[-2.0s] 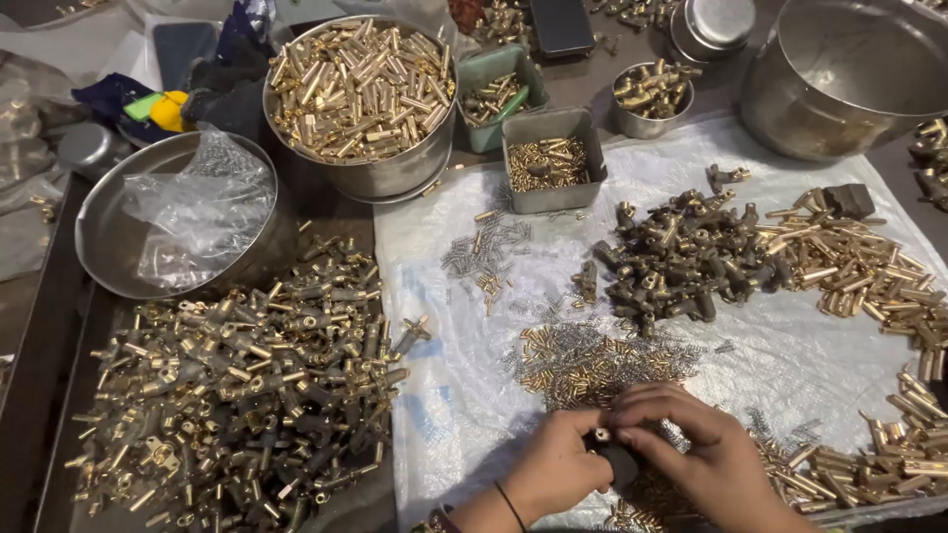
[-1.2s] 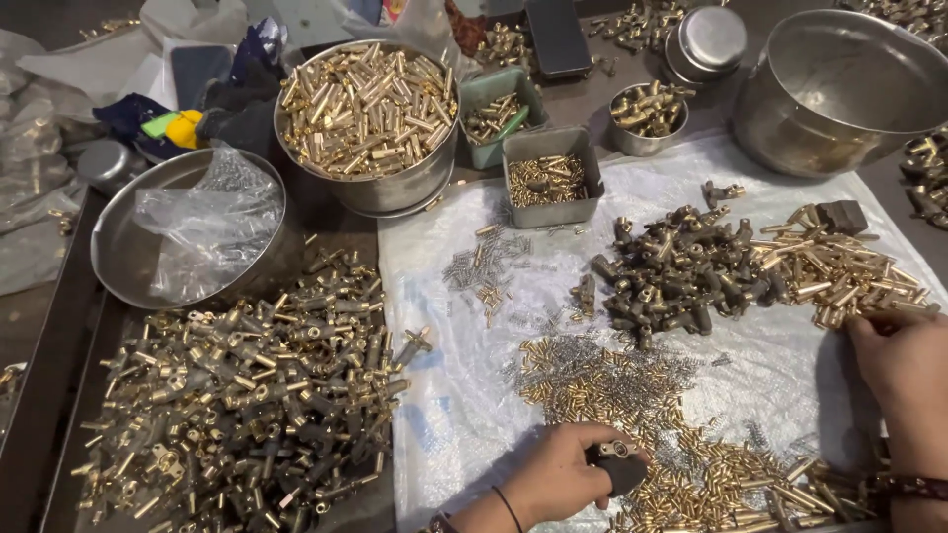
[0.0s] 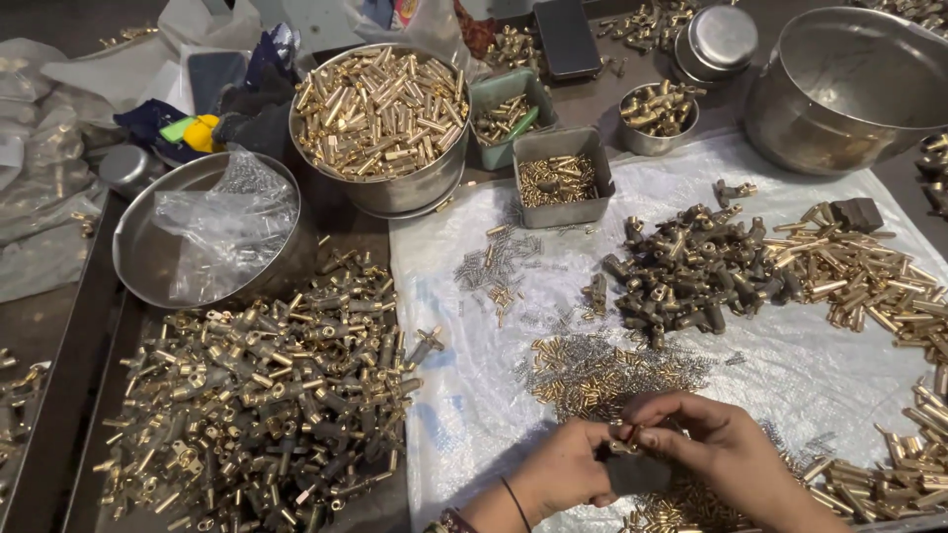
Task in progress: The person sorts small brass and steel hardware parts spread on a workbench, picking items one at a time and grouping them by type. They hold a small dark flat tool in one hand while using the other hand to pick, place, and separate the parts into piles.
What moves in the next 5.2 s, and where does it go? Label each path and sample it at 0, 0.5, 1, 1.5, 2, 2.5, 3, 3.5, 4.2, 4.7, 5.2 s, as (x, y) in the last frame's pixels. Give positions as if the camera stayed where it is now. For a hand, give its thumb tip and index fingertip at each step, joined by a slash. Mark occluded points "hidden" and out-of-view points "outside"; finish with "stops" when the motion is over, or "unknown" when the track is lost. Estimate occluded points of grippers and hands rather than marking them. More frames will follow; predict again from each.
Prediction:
dark metal lock body with brass end: (618, 446) (604, 466) (606, 460) (608, 464) (612, 459) (607, 459) (606, 455) (611, 460) (613, 463) (612, 455) hidden
left hand: (640, 459)/(645, 470) (614, 417)/(632, 458) (599, 394)/(630, 457) (601, 418)/(617, 435) (609, 419)/(627, 439) (598, 421)/(625, 434) (597, 415)/(622, 429) (603, 422)/(612, 433) (612, 421)/(636, 444) (610, 409)/(631, 434) (568, 428)/(593, 425)
right hand: (650, 441)/(641, 424) (733, 429)/(725, 405) (696, 429)/(694, 405) (642, 460)/(637, 431) (662, 451)/(658, 436) (648, 446)/(642, 427) (638, 444)/(635, 421) (631, 456)/(628, 427) (640, 455)/(641, 436) (661, 440)/(658, 422) (783, 323)/(786, 311)

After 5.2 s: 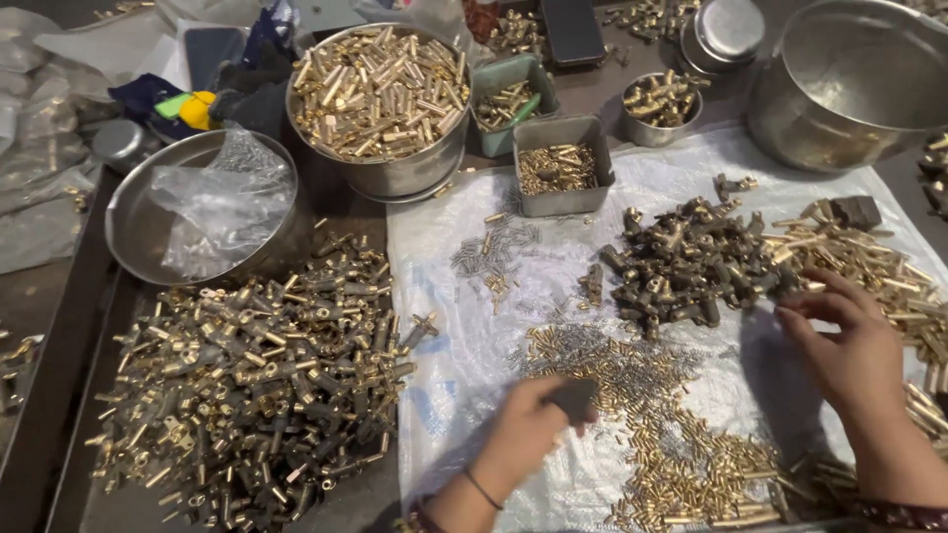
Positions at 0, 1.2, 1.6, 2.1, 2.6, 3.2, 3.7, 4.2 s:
dark metal lock body with brass end: hidden (584, 376) (559, 393) (608, 400) (602, 413) (603, 404) (605, 406) (613, 407)
dark metal lock body with brass end: (785, 286) (747, 331) stops
left hand: (565, 409)/(590, 407) (578, 393)/(586, 351) (560, 386)/(579, 347) (589, 425)/(611, 372) (597, 433)/(604, 410) (605, 428)/(611, 389) (624, 424)/(631, 403) (606, 432)/(618, 397)
right hand: (785, 315)/(789, 304) (654, 420)/(642, 397) (609, 435)/(604, 419) (644, 396)/(634, 389) (627, 407)/(619, 397) (647, 404)/(641, 388) (877, 321)/(870, 323) (806, 364)/(792, 352)

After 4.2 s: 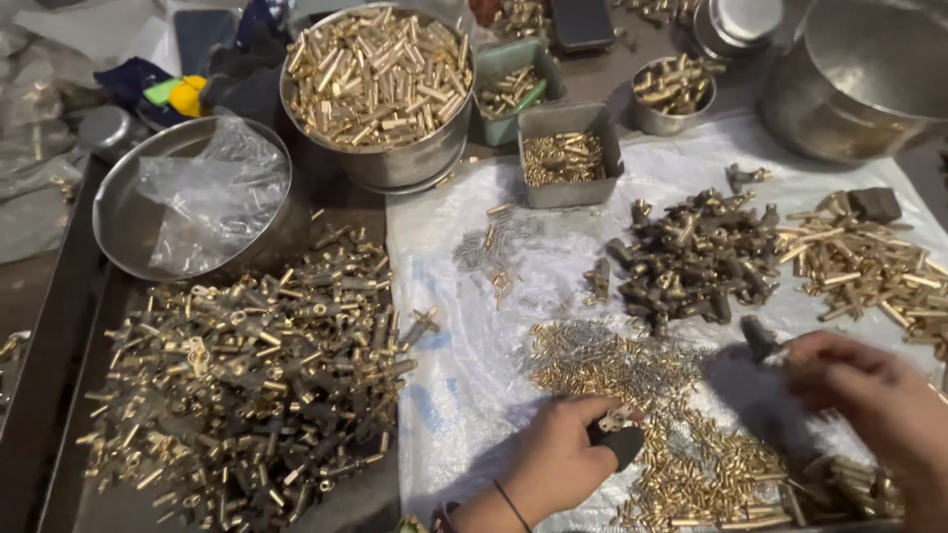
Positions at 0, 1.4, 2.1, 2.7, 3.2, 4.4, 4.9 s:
dark metal lock body with brass end: (616, 419) (601, 432) (591, 424) (591, 420) (593, 439) hidden hidden
dark metal lock body with brass end: (760, 339) (760, 339) (760, 339) (760, 339) (760, 339) hidden (606, 427)
left hand: (610, 446)/(621, 408) (617, 407)/(629, 446) (592, 375)/(613, 427) (580, 386)/(599, 414) (590, 402)/(609, 422) (614, 444)/(638, 400) (617, 444)/(613, 427)
right hand: (810, 371)/(795, 359) (691, 401)/(677, 379) (685, 394)/(664, 386) (641, 420)/(634, 398) (623, 436)/(623, 418) (688, 350)/(688, 333) (633, 426)/(627, 405)

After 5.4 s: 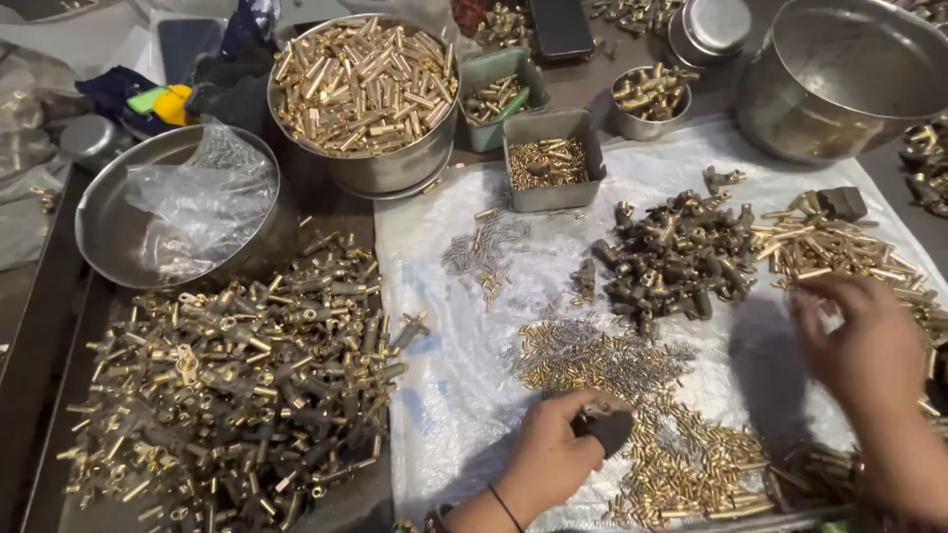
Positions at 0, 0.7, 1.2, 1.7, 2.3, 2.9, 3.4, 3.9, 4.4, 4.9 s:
dark metal lock body with brass end: (595, 412) (604, 418) (620, 431) (599, 433) (585, 429) (583, 425) (591, 431) (595, 448) (600, 467) (589, 444)
left hand: (611, 444)/(628, 414) (604, 446)/(609, 404) (614, 456)/(614, 436) (614, 408)/(627, 427) (578, 368)/(608, 416) (572, 366)/(599, 409) (581, 387)/(603, 399) (600, 388)/(620, 419) (605, 390)/(646, 399) (607, 389)/(620, 446)
right hand: (792, 303)/(806, 296) (642, 427)/(633, 412) (652, 408)/(637, 397) (659, 405)/(655, 384) (650, 455)/(631, 423) (645, 423)/(643, 399) (621, 430)/(618, 404) (635, 452)/(626, 420) (616, 460)/(610, 448) (736, 172)/(727, 163)

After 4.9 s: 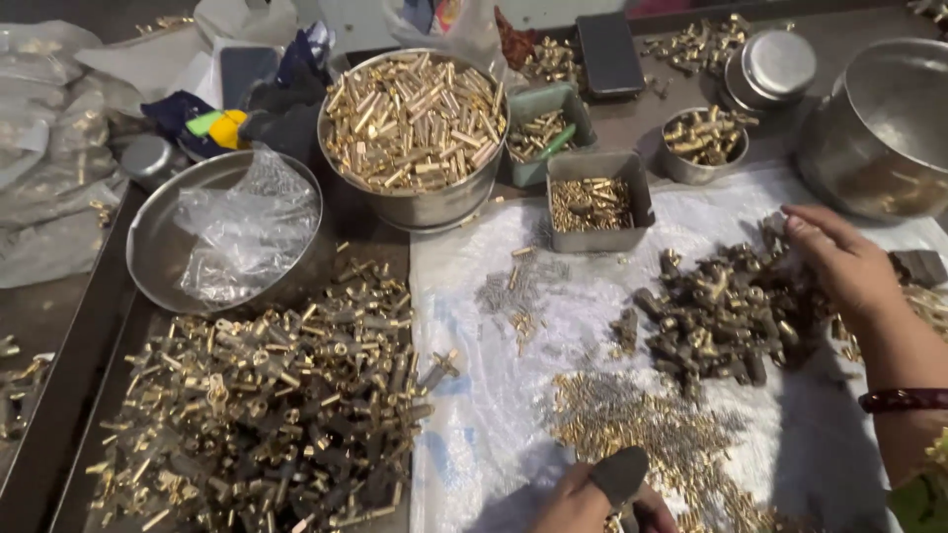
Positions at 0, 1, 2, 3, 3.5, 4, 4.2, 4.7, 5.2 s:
dark metal lock body with brass end: hidden hidden (636, 478) (642, 515) (640, 503) (645, 498) (654, 494) (646, 512) (626, 523)
heap of dark metal lock bodies: (726, 308) (668, 331) stops
brass cylinder: hidden hidden hidden hidden hidden (803, 372) (740, 446) (668, 519) hidden
left hand: (641, 457)/(654, 523) (640, 442)/(652, 451) (651, 507)/(675, 483) outside/(679, 518) (679, 526)/(698, 516) (675, 522)/(687, 511) (674, 521)/(680, 507) outside/(677, 515) (653, 472)/(672, 490)
right hand: (795, 224)/(784, 212) (759, 384)/(756, 362) (736, 377)/(738, 355) outside/(683, 519) (731, 409)/(747, 395) (800, 382)/(810, 374) (767, 464)/(753, 427) (702, 526)/(683, 494) outside/(702, 507)

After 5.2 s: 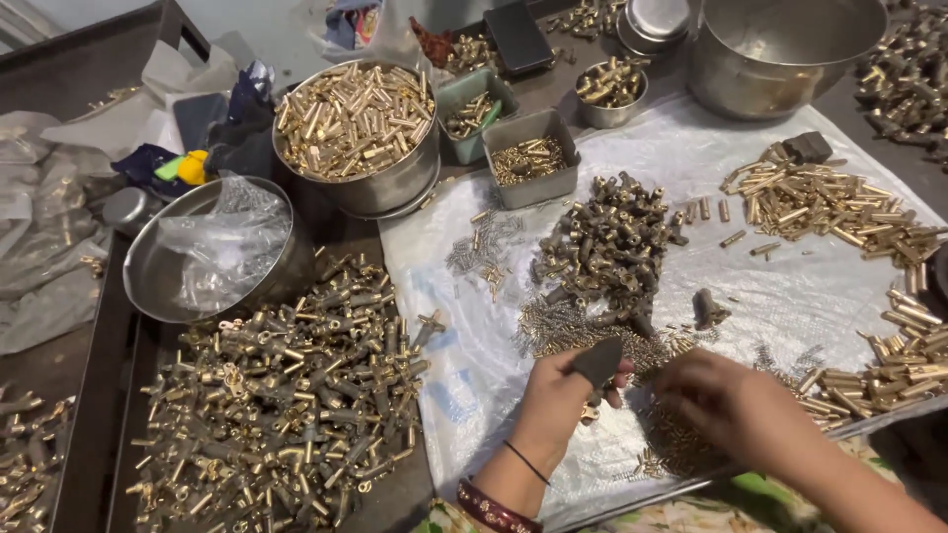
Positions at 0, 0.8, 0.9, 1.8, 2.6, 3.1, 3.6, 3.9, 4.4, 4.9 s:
dark metal lock body with brass end: (708, 309) (708, 309) (708, 309) (708, 309) (700, 304) (696, 302) (607, 371) (609, 360) (625, 394) (620, 394)
left hand: (607, 351)/(628, 364) (578, 335)/(606, 354) (577, 344)/(603, 352) (611, 371)/(623, 377) (249, 353)/(198, 330) (648, 400)/(657, 372) (635, 393)/(641, 379) (626, 392)/(627, 357) (649, 417)/(642, 392) (645, 414)/(635, 399)
right hand: (665, 397)/(658, 375) (655, 433)/(640, 410) (654, 433)/(638, 408) (630, 406)/(634, 384) (695, 338)/(696, 305) (705, 325)/(707, 302) (706, 332)/(707, 315) (688, 352)/(689, 335) (686, 399)/(670, 379) (663, 406)/(653, 382)

